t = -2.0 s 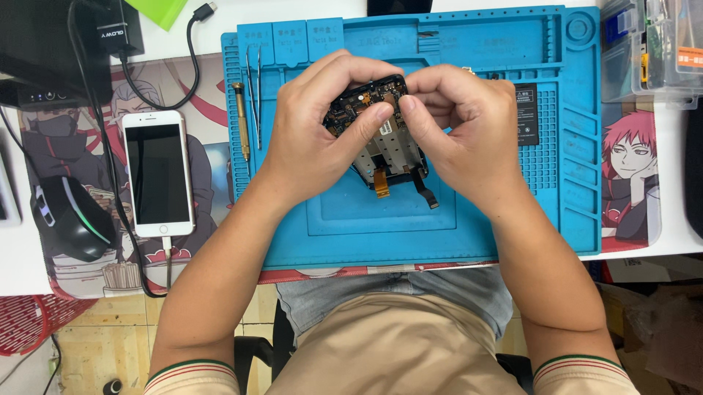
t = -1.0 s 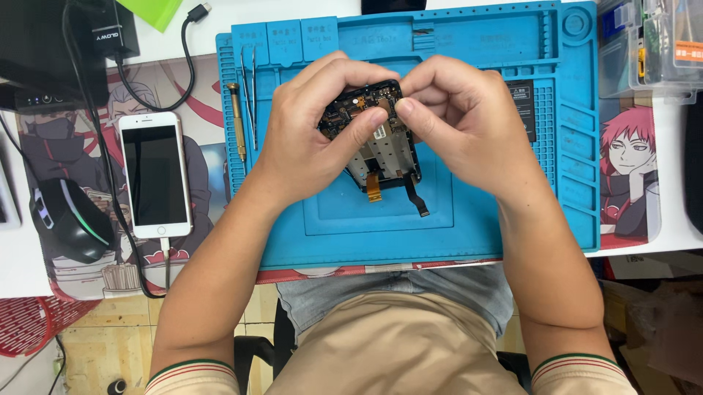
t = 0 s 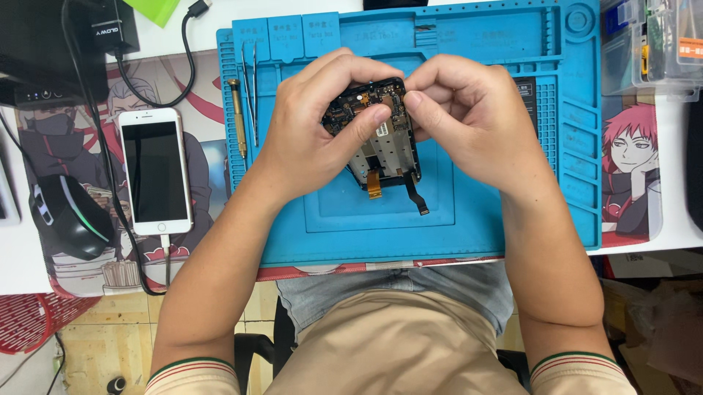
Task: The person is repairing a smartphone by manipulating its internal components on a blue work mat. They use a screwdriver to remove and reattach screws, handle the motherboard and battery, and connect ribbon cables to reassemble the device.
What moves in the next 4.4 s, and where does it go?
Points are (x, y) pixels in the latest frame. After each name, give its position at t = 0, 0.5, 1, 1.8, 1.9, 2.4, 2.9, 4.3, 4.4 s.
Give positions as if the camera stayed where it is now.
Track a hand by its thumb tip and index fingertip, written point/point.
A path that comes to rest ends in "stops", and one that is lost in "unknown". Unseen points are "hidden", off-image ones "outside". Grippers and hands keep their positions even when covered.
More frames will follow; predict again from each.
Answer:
opened black smartphone with exposed motherboard: (377, 132) (376, 133) (373, 131) (369, 137) (369, 137) (367, 136) (377, 108) (389, 75) (387, 78)
left hand: (389, 107)/(394, 82) (388, 111)/(393, 86) (387, 103)/(392, 80) (388, 105)/(385, 92) (387, 104)/(384, 90) (374, 103)/(385, 82) (367, 96)/(364, 21) (373, 69)/(384, 68) (367, 69)/(386, 70)
right hand: (407, 97)/(404, 106) (408, 97)/(406, 110) (403, 95)/(404, 108) (393, 103)/(399, 117) (393, 101)/(399, 117) (394, 97)/(399, 115) (422, 63)/(418, 70) (413, 78)/(441, 17) (411, 85)/(427, 7)

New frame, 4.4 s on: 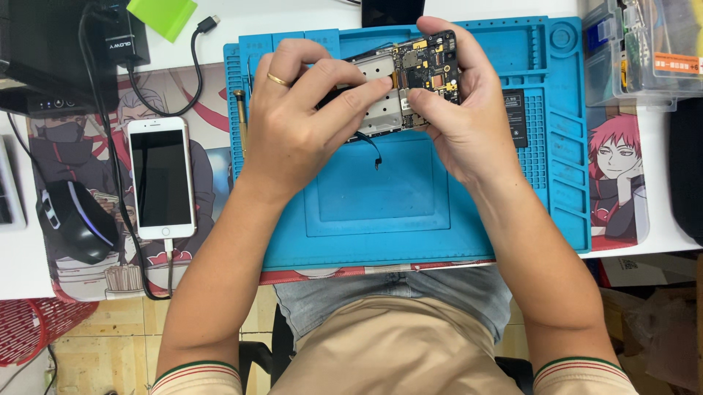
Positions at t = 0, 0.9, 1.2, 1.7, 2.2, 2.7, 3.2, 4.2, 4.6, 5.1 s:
opened black smartphone with exposed motherboard: (384, 88) (386, 95) (386, 95) (387, 94) (387, 95) (386, 96) (395, 100) (383, 114) stops
left hand: (366, 78)/(383, 80) (357, 84)/(383, 91) (356, 82)/(379, 93) (355, 82)/(383, 93) (362, 82)/(382, 90) (368, 86)/(383, 92) (383, 98)/(382, 103) (381, 110)/(358, 105) stops
right hand: (407, 94)/(421, 24) (409, 101)/(412, 40) (409, 102)/(413, 41) (409, 103)/(412, 41) (407, 101)/(414, 42) (402, 100)/(413, 42) (398, 100)/(426, 55) (394, 113)/(403, 72) stops

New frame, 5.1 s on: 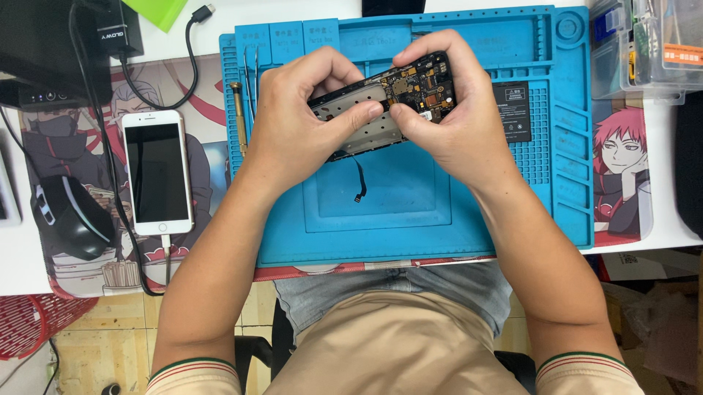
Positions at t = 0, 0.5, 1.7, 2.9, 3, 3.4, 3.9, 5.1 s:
opened black smartphone with exposed motherboard: (383, 106) (384, 97) (390, 104) (402, 106) (402, 107) (401, 110) (401, 108) (399, 104)
left hand: (381, 104)/(357, 97) (365, 97)/(365, 88) (379, 117)/(362, 110) (367, 86)/(370, 77) (368, 88)/(368, 80) (366, 95)/(362, 88) (370, 95)/(363, 87) (361, 94)/(359, 87)
right hand: (397, 106)/(402, 62) (402, 93)/(415, 44) (438, 49)/(409, 47) (396, 91)/(431, 44) (396, 93)/(428, 45) (395, 95)/(427, 47) (393, 97)/(423, 51) (386, 105)/(416, 59)

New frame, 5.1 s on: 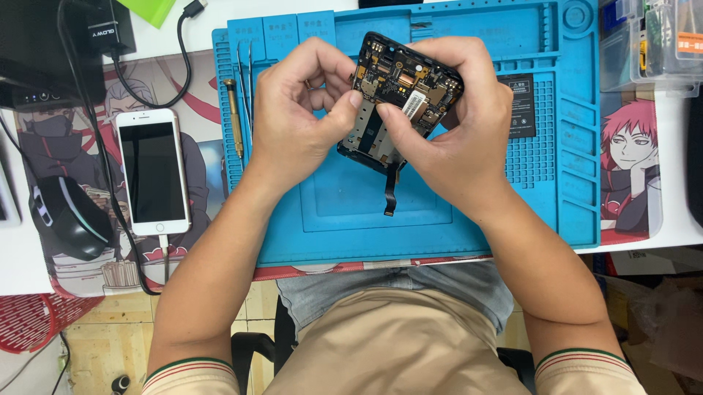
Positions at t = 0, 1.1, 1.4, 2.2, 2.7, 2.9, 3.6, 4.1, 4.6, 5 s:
opened black smartphone with exposed motherboard: (395, 102) (395, 106) (392, 107) (358, 70) (356, 70) (360, 74) (358, 94) (354, 96) (351, 97) (347, 98)
left hand: (356, 92)/(354, 84) (357, 91)/(360, 81) (362, 90)/(362, 79) (324, 52)/(319, 35) (320, 55)/(316, 35) (326, 58)/(320, 40) (372, 86)/(321, 9) (368, 87)/(330, 10) (369, 88)/(338, 30) (377, 88)/(327, 31)
right hand: (382, 103)/(413, 55) (389, 96)/(420, 45) (387, 95)/(418, 43) (384, 117)/(381, 30) (392, 135)/(384, 20) (381, 113)/(389, 23) (374, 96)/(367, 71) (375, 103)/(366, 78) (371, 107)/(362, 75) (381, 105)/(370, 88)

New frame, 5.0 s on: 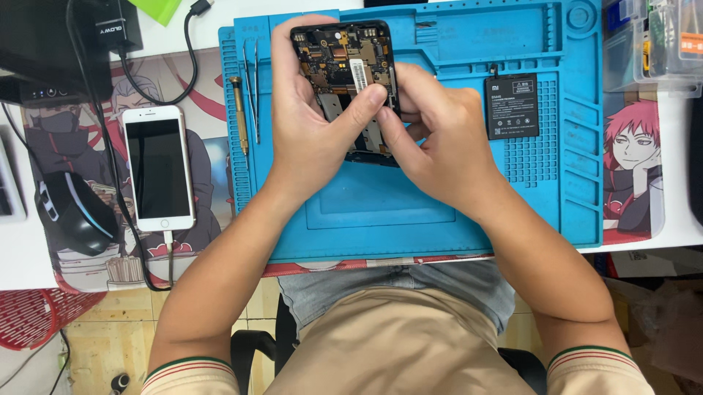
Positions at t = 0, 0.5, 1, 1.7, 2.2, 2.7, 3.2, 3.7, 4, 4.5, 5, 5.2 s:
opened black smartphone with exposed motherboard: (351, 97) (376, 92) (405, 93) (408, 108) (414, 101) (409, 104) (408, 105) (408, 106) (408, 106) (407, 107) stops
left hand: (381, 87)/(332, 31) (360, 86)/(346, 10) (380, 95)/(382, 35) (369, 82)/(372, 60) (362, 81)/(365, 53) (373, 91)/(356, 67) (372, 92)/(353, 74) (371, 97)/(353, 77) (365, 94)/(355, 77) (366, 85)/(354, 71) (365, 93)/(349, 73) (364, 93)/(349, 75)
right hand: (384, 104)/(374, 87) (407, 69)/(395, 68) (401, 73)/(408, 32) (383, 87)/(422, 71) (398, 77)/(421, 34) (389, 82)/(414, 53) (387, 86)/(419, 62) (388, 88)/(416, 65) (389, 89)/(419, 61) (387, 86)/(414, 60) (385, 91)/(414, 65) (385, 93)/(409, 65)

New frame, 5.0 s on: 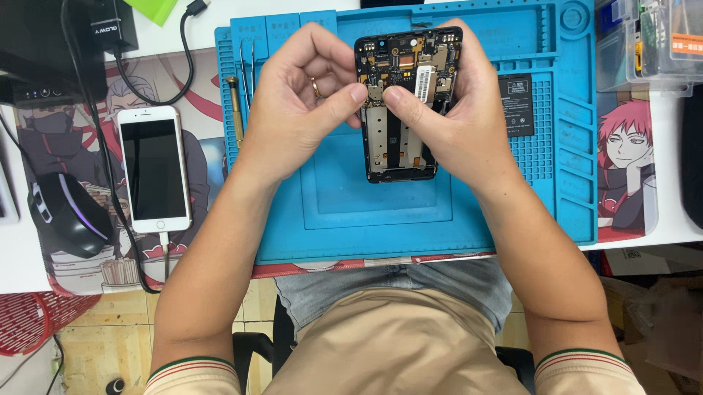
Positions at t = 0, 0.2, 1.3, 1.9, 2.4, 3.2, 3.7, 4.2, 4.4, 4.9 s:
opened black smartphone with exposed motherboard: (405, 105) (404, 108) (400, 109) (401, 107) (403, 107) (403, 110) (402, 108) (412, 107) (414, 108) (419, 109)
left hand: (366, 90)/(350, 70) (365, 90)/(350, 71) (360, 95)/(342, 80) (359, 87)/(344, 76) (359, 86)/(347, 74) (363, 93)/(344, 81) (361, 88)/(347, 76) (371, 94)/(356, 83) (374, 97)/(359, 86) (380, 101)/(362, 87)
right hand: (385, 88)/(414, 62) (386, 90)/(410, 62) (381, 96)/(407, 70) (383, 91)/(407, 66) (383, 90)/(409, 65) (382, 96)/(406, 68) (383, 92)/(409, 65) (380, 92)/(422, 72) (387, 88)/(424, 73) (394, 89)/(429, 73)

